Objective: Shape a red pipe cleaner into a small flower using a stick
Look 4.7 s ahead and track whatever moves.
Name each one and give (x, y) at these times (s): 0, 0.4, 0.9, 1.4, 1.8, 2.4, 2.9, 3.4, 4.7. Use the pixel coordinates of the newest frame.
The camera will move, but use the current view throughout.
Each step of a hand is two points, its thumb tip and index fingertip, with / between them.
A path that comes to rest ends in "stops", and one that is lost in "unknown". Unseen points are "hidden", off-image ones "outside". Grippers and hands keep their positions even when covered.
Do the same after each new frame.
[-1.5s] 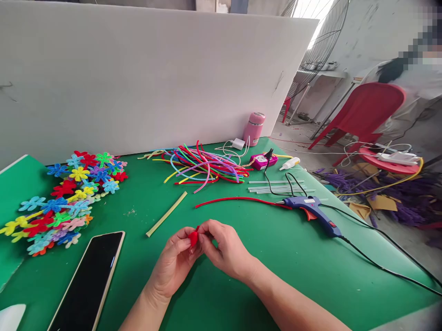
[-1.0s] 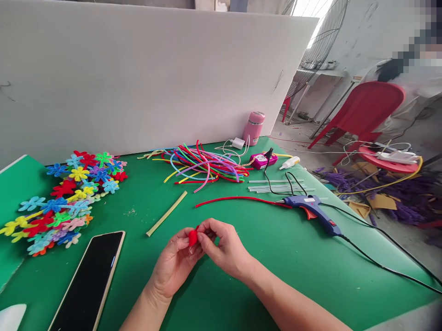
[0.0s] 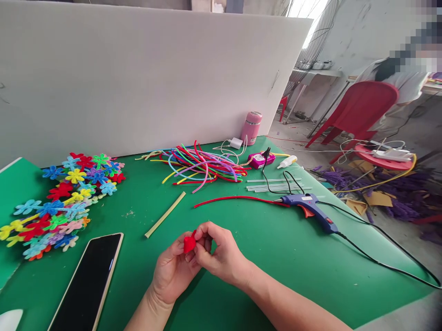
folded red pipe cleaner: (189, 243) (190, 240) (191, 242) (193, 240) (195, 230) (195, 231) (196, 234) (194, 233) (191, 233)
left hand: (190, 242)/(188, 244) (190, 239)/(190, 237) (190, 242)/(192, 239) (192, 240)/(193, 237) (197, 236)/(198, 228) (196, 233)/(201, 230) (196, 233)/(200, 237) (196, 233)/(197, 240) (193, 239)/(192, 237)
right hand: (199, 250)/(197, 243) (197, 246)/(197, 243) (197, 250)/(196, 243) (197, 245)/(201, 238) (196, 236)/(193, 229) (196, 238)/(196, 233) (199, 233)/(199, 228) (198, 233)/(202, 236) (194, 235)/(199, 238)

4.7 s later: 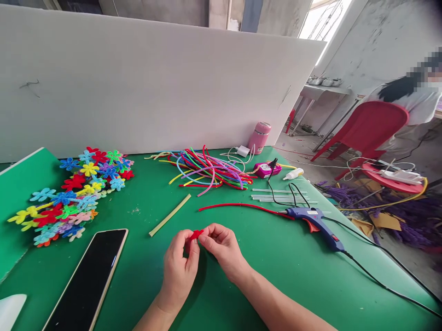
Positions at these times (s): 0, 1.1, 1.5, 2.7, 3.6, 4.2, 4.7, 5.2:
folded red pipe cleaner: (196, 235) (200, 245) (198, 246) (201, 242) (201, 243) (203, 250) (203, 245) (202, 243)
left hand: (198, 241)/(197, 239) (201, 243)/(198, 251) (200, 245)/(196, 254) (201, 244)/(205, 244) (204, 242)/(203, 247) (206, 249)/(201, 255) (205, 248)/(203, 254) (207, 245)/(203, 251)
right hand: (200, 237)/(204, 241) (204, 236)/(202, 243) (202, 237)/(201, 241) (209, 234)/(214, 246) (208, 244)/(201, 240) (209, 247)/(210, 253) (209, 239)/(215, 249) (208, 238)/(210, 243)

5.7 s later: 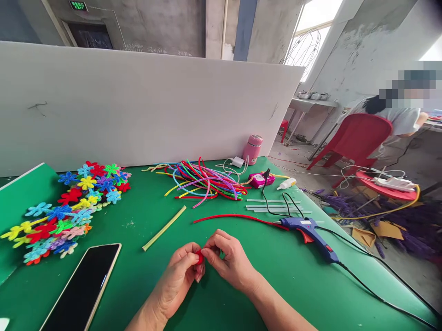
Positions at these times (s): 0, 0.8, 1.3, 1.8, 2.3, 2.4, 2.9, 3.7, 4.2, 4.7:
right hand: (205, 250)/(205, 257) (208, 245)/(212, 255) (206, 242)/(211, 254) (204, 250)/(203, 252) (205, 251)/(207, 258) (205, 249)/(209, 257) (203, 243)/(209, 252) (204, 247)/(203, 238) (205, 241)/(205, 238) (203, 243)/(206, 247)

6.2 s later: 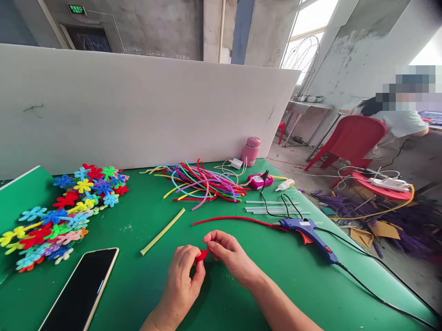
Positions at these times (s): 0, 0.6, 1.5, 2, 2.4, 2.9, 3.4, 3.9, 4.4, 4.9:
left hand: (198, 258)/(204, 260) (197, 257)/(204, 260) (195, 256)/(200, 258) (195, 256)/(200, 256) (196, 257)/(201, 259) (199, 257)/(204, 255) (202, 256)/(204, 255) (201, 254)/(202, 255) (204, 259)/(201, 240) (204, 257)/(206, 249)
right hand: (207, 240)/(205, 244) (204, 245)/(212, 258) (206, 249)/(203, 256) (207, 246)/(204, 256) (205, 250)/(208, 259) (205, 246)/(209, 256) (205, 245)/(209, 254) (206, 246)/(211, 256) (209, 245)/(211, 250) (205, 245)/(204, 253)

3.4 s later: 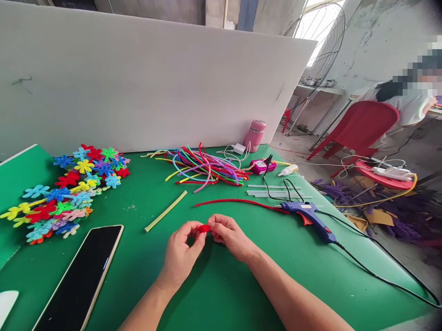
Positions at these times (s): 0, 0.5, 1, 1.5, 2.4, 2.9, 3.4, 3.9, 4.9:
folded red pipe cleaner: (204, 229) (203, 228) (209, 225) (204, 228) (209, 221) (208, 221) (208, 223) (200, 233) (194, 229)
left hand: (205, 232)/(206, 231) (203, 231)/(204, 231) (207, 235)/(203, 217) (207, 233)/(209, 226) unknown
right hand: (207, 222)/(211, 231) (208, 223)/(213, 233) (212, 222)/(213, 227) (207, 222)/(206, 229) (210, 221)/(211, 213) (209, 223)/(210, 213) (209, 223)/(211, 214) (202, 235)/(202, 220) (218, 237)/(208, 219)

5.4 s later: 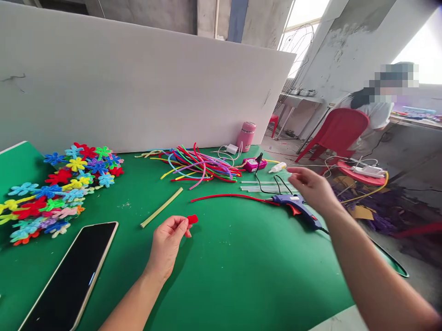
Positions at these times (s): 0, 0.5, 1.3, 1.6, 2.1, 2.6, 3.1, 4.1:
folded red pipe cleaner: (192, 220) (196, 219) (201, 213) (202, 213) (203, 212) (202, 217) (200, 215) (203, 218)
left hand: (189, 219)/(190, 224) (193, 219)/(192, 225) (200, 213)/(199, 216) (200, 213)/(199, 216) (198, 212)/(198, 214) (208, 219)/(210, 218) (204, 216)/(206, 220) (208, 219)/(209, 227)
right hand: (289, 177)/(286, 172) (343, 184)/(338, 179) (209, 215)/(203, 201) (208, 211)/(207, 200) (208, 208)/(208, 201) (209, 213)/(206, 205) (208, 217)/(200, 217) (213, 221)/(211, 221)

